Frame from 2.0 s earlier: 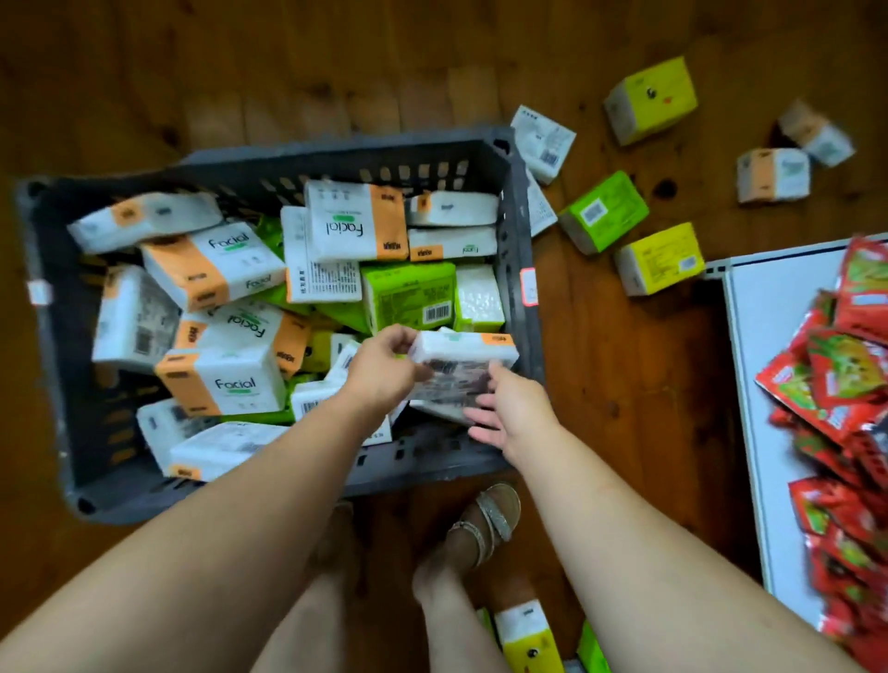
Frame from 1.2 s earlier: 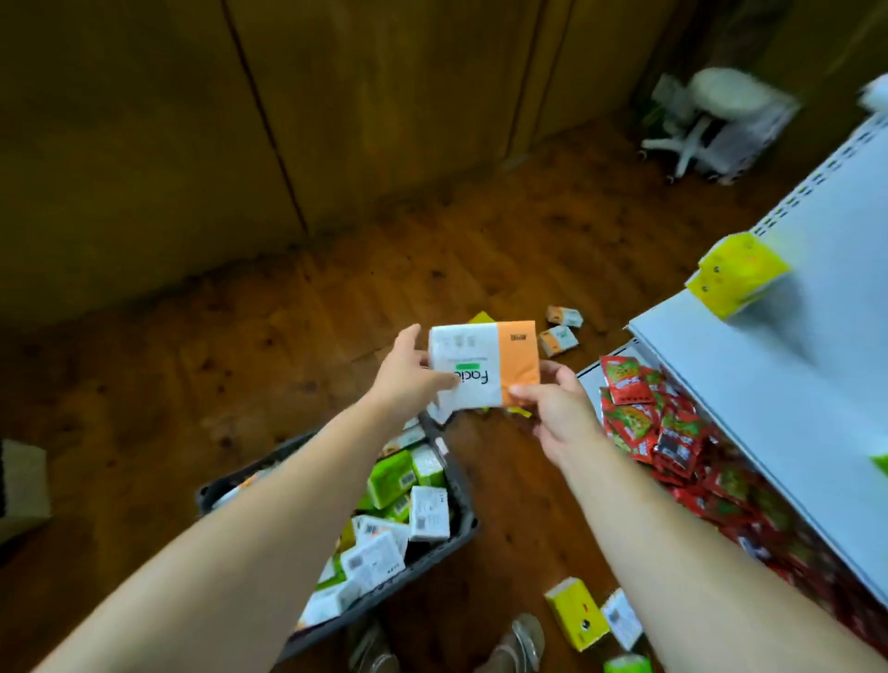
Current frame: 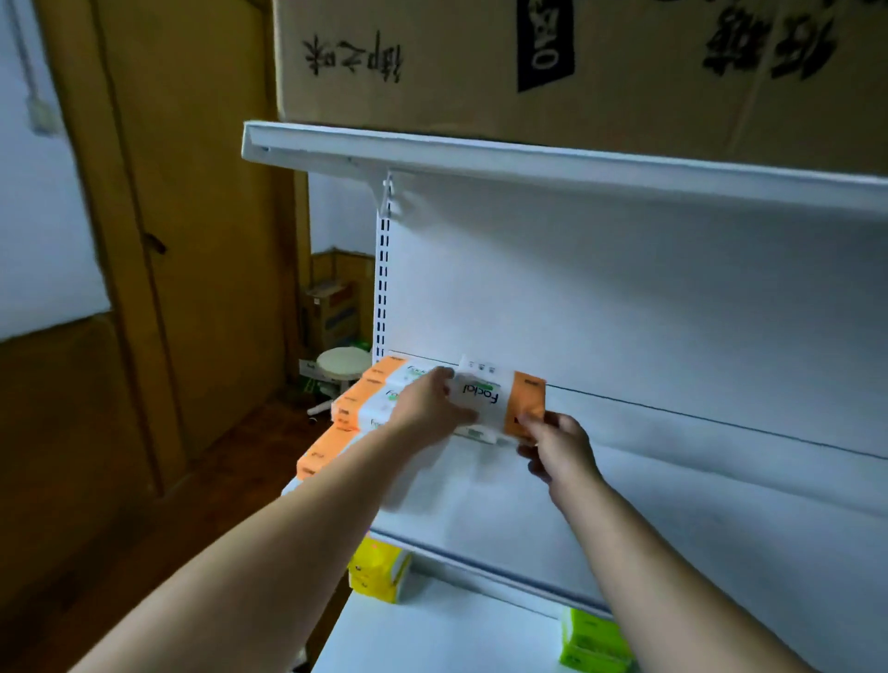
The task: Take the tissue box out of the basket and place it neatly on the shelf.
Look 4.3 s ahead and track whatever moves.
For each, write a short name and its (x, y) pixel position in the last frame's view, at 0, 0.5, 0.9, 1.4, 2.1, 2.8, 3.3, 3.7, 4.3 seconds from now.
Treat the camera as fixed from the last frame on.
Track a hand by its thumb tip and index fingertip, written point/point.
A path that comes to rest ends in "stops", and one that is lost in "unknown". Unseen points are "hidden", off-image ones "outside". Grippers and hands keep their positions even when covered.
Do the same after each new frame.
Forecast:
white and orange tissue pack: (497, 400) (481, 397) (479, 397) (468, 393) stops
left hand: (476, 414)/(455, 377) (452, 395)/(453, 383) (450, 387)/(460, 383) (434, 386)/(438, 369) outside unknown
right hand: (520, 415)/(524, 415) (499, 401)/(503, 408) (494, 406)/(492, 415) (504, 409)/(496, 408) outside unknown

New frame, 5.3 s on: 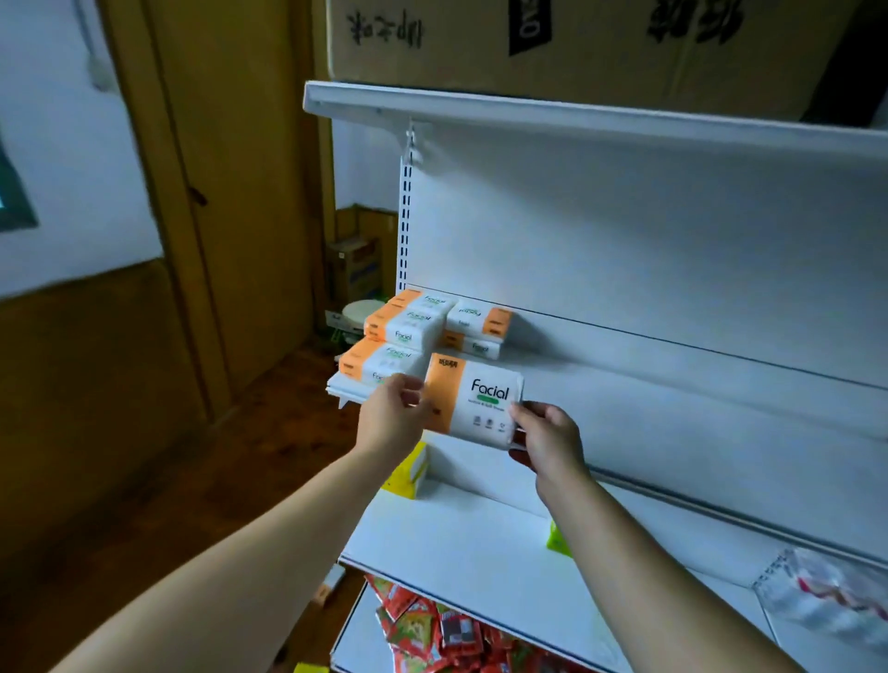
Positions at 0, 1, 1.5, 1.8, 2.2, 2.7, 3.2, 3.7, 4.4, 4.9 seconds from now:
white and orange tissue pack: (472, 401) (465, 350) (461, 363) stops
left hand: (427, 396)/(423, 386) (449, 350)/(454, 347) (477, 358)/(478, 350) (409, 464)/(404, 449) outside outside outside outside outside outside
right hand: (509, 406)/(516, 409) (483, 367)/(485, 370) (532, 399)/(527, 402) (470, 485)/(466, 491) (222, 651)/(209, 668) outside outside outside outside (177, 672)/outside

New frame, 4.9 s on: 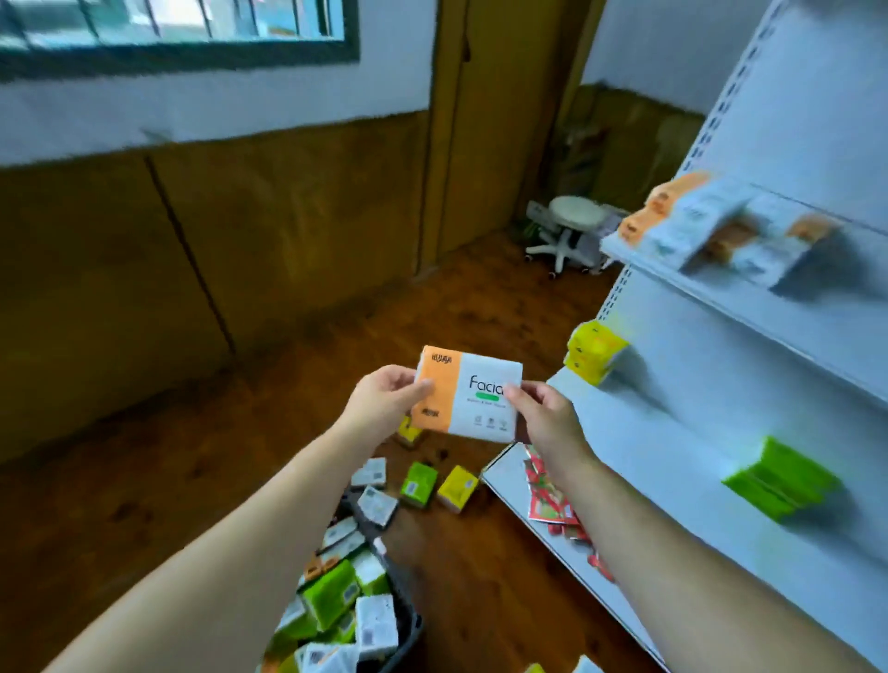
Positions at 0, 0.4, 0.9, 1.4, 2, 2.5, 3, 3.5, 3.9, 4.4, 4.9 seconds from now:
white and orange tissue pack: (468, 394) (723, 330) (795, 243) (766, 239) stops
white and orange tissue pack: (326, 659) (326, 659) (326, 659) (326, 659) (326, 659) (326, 659) (326, 659) (326, 659) (326, 659) outside (306, 637)
left hand: (430, 379)/(430, 385) (694, 296)/(686, 302) (777, 233)/(754, 236) (742, 221)/(744, 221) (763, 210)/(767, 198) (669, 336)/(660, 320) (429, 412)/(421, 400) (241, 555)/(238, 550) (251, 648)/(246, 651) outside (284, 627)/(275, 626)
right hand: (503, 388)/(502, 393) (784, 332)/(790, 330) (838, 255)/(854, 256) (809, 242)/(814, 246) (825, 248)/(822, 250) (711, 351)/(708, 348) (491, 413)/(487, 418) (320, 536)/(314, 542) (322, 616)/(318, 619) (332, 666)/(342, 644) (319, 631)/(327, 608)

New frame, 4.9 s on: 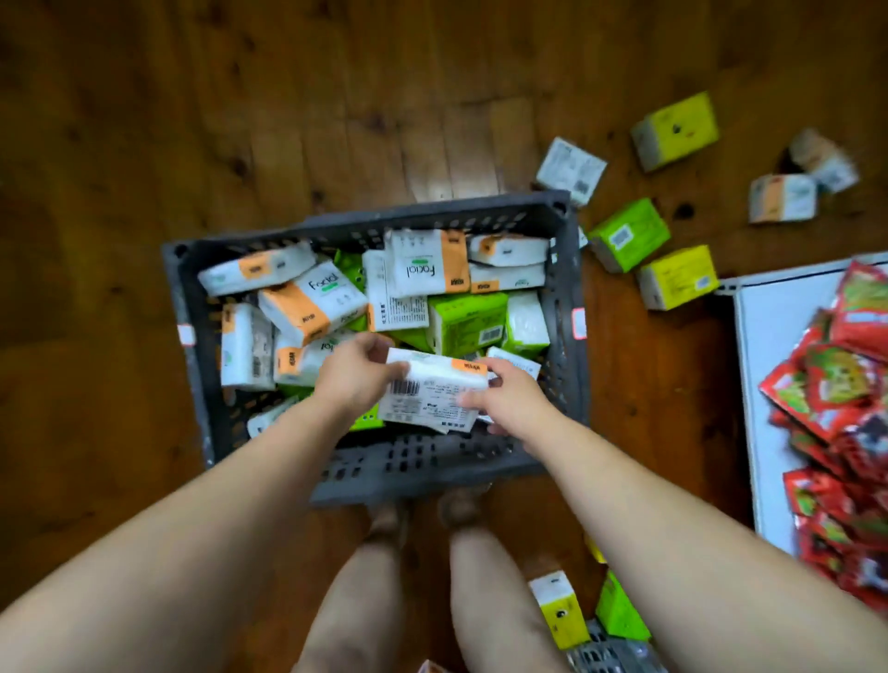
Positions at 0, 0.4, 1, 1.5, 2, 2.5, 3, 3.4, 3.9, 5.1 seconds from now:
white and orange tissue pack: (433, 390) (648, 259) hidden hidden hidden hidden hidden hidden hidden hidden
white and orange tissue pack: (515, 366) (515, 366) (515, 366) (515, 366) (515, 366) (515, 366) (515, 366) (515, 366) (515, 366) (501, 385)
left hand: (409, 365)/(395, 348) (496, 165)/(486, 277) unknown
right hand: (454, 397)/(469, 361) (753, 373)/(747, 248) unknown

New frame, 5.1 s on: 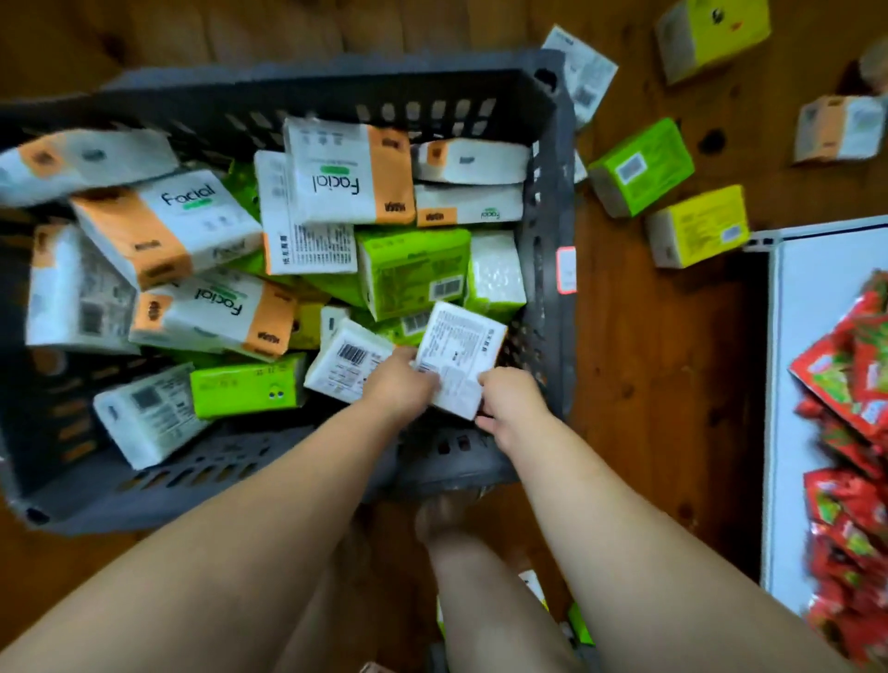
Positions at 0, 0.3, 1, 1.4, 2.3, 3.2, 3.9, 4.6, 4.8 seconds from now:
white and orange tissue pack: (458, 357) (468, 339) hidden hidden hidden hidden hidden hidden hidden
white and orange tissue pack: (350, 362) (350, 362) (350, 362) (350, 362) (350, 362) (350, 362) (350, 362) (369, 367) (365, 372)
left hand: (433, 375)/(422, 358) (440, 348)/(413, 326) unknown
right hand: (476, 381)/(468, 378) (479, 374)/(491, 349) unknown

